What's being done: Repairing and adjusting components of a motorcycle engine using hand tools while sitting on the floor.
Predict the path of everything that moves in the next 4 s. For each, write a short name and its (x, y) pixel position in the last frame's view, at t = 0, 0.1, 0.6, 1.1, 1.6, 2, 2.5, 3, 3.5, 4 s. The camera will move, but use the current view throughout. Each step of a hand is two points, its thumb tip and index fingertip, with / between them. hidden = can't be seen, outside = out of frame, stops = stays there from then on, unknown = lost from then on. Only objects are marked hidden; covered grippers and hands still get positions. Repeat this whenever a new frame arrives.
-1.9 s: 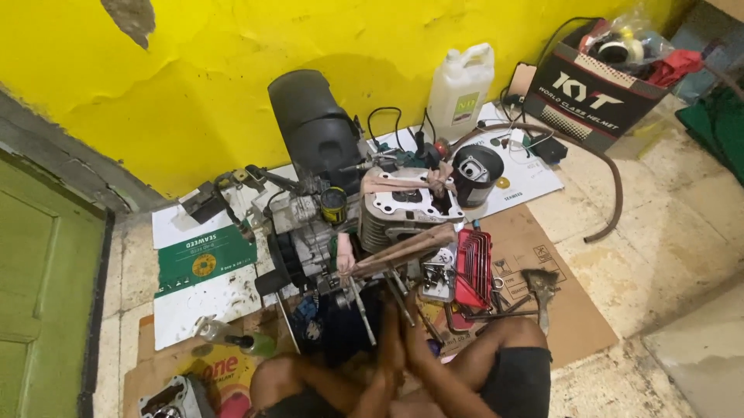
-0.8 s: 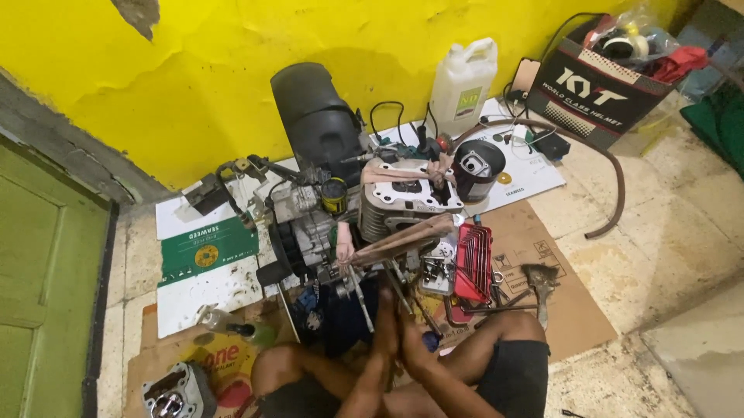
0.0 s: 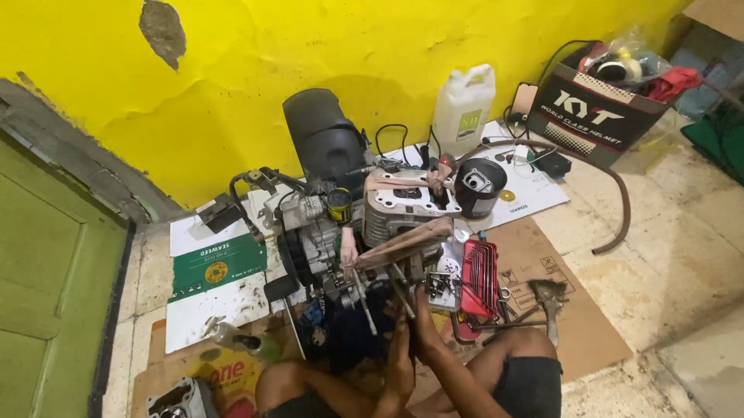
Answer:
green-handled hand tool: hidden hidden (408, 368) (414, 373) (410, 375) (414, 372) (417, 374) (412, 371) (415, 377) (407, 389)
left hand: (402, 318)/(411, 296) (401, 323)/(409, 300) (391, 339)/(397, 318) (394, 339)/(402, 322) (390, 341)/(403, 328) (397, 342)/(405, 330) (402, 345)/(404, 328) (395, 326)/(399, 316) (409, 310)/(411, 303) (409, 304)/(411, 297)
right hand: (420, 285)/(390, 291) (421, 287)/(390, 291) (426, 301)/(392, 296) (423, 310)/(390, 306) (418, 311)/(390, 308) (418, 311)/(391, 314) (416, 310)/(393, 309) (408, 314)/(389, 309) (414, 289)/(408, 282) (409, 292)/(406, 283)

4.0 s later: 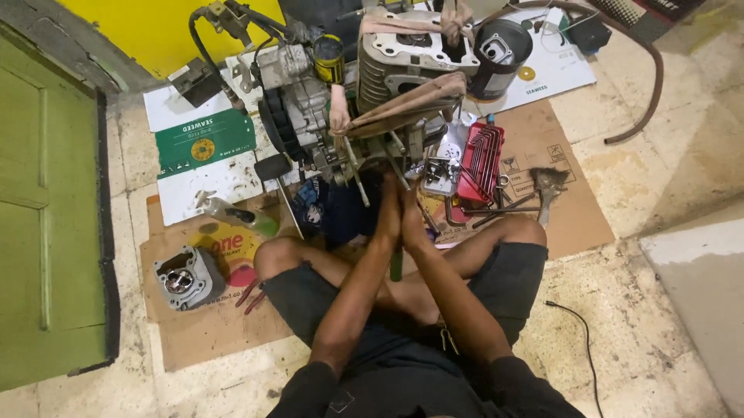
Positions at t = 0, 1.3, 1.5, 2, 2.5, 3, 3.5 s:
green-handled hand tool: (396, 258) (392, 243) (396, 252) stops
left hand: (404, 175)/(407, 171) (393, 165)/(398, 155) (396, 165)/(405, 162) (401, 163)/(412, 155) (405, 178)/(406, 181) (402, 169)/(401, 163) (397, 174)/(397, 163)
right hand: (405, 166)/(402, 160) (406, 170)/(403, 167) (407, 170)/(403, 168) (408, 171)/(404, 169) (397, 169)/(398, 165) (385, 156)/(398, 150) (399, 174)/(407, 160)

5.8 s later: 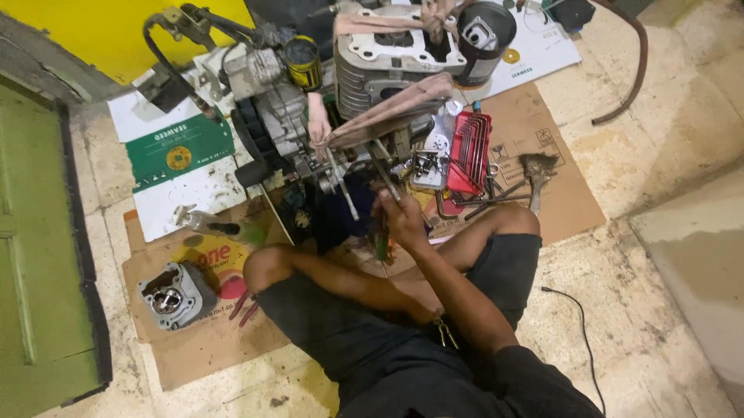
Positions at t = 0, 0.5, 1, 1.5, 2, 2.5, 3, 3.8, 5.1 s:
green-handled hand tool: (381, 237) (380, 240) (379, 243) (390, 248) (388, 251) (393, 254) (380, 260) (395, 249) (387, 261)
right hand: (386, 186)/(372, 205) (379, 196)/(375, 209) (378, 195)/(374, 209) (389, 182)/(378, 175) (389, 187)/(380, 180) (386, 168)/(379, 165) (383, 167)/(378, 167) (401, 157)/(386, 154) (385, 175)/(383, 158)

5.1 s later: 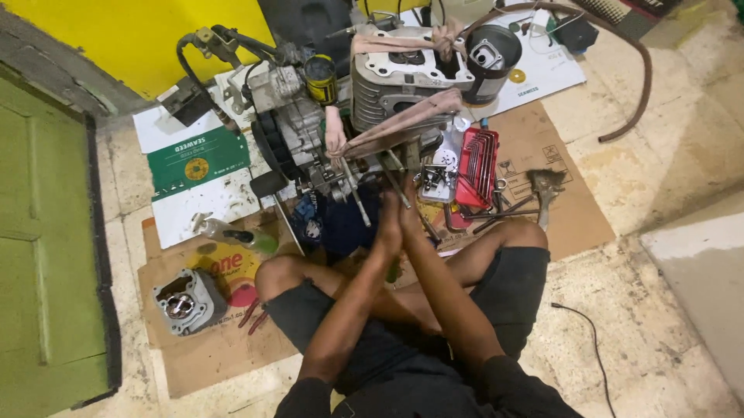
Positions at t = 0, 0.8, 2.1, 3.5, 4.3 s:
right hand: (392, 184)/(390, 168) (397, 188)/(394, 174) (395, 185)/(389, 173) (387, 184)/(379, 174) (385, 199)/(376, 190)

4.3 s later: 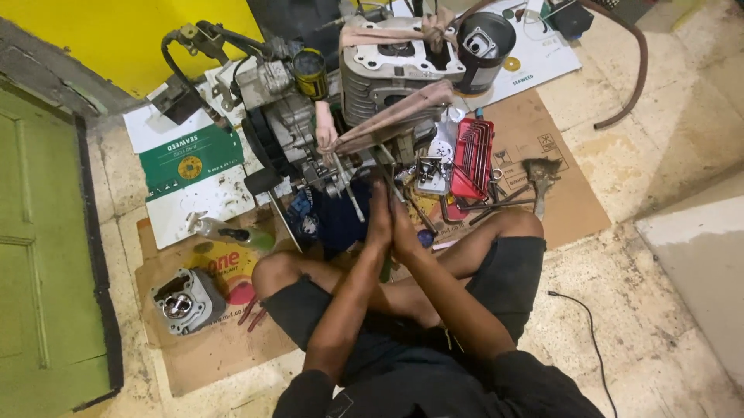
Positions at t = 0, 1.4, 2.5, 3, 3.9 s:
green-handled hand tool: (386, 264) (394, 253) (388, 262) (400, 256) (396, 262)
right hand: (382, 197)/(373, 187) (388, 192)/(392, 175) (393, 190)/(379, 178) (403, 174)/(410, 156) (396, 182)/(395, 167)

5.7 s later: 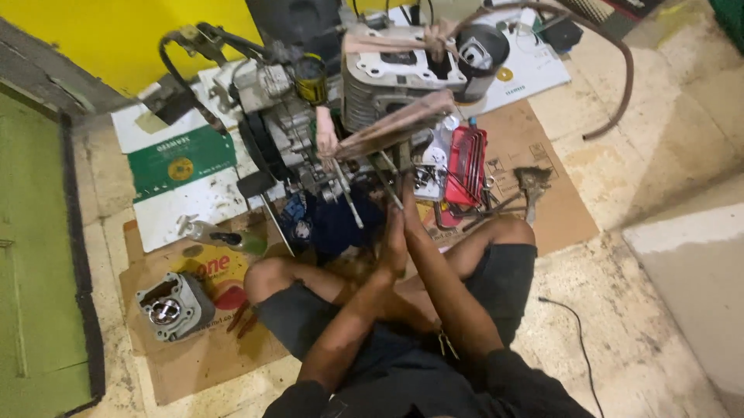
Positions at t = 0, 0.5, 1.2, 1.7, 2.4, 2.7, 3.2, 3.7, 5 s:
green-handled hand tool: hidden (386, 269) (383, 271) (380, 262) (375, 250) (381, 247) (378, 247) (375, 240) (378, 234)
left hand: (402, 193)/(406, 179) (389, 195)/(391, 187) (409, 195)/(402, 183) (398, 197)/(403, 181) (395, 202)/(391, 192) (395, 202)/(387, 187) (391, 201)/(381, 189) (361, 223)/(357, 215) (203, 222)/(177, 219)
right hand: (395, 200)/(397, 184) (383, 198)/(381, 182) (393, 209)/(395, 188) (380, 206)/(375, 188) (386, 219)/(383, 230) (382, 220)/(386, 231) (383, 221)/(385, 231) (380, 211)/(388, 220) (385, 216)/(395, 226)

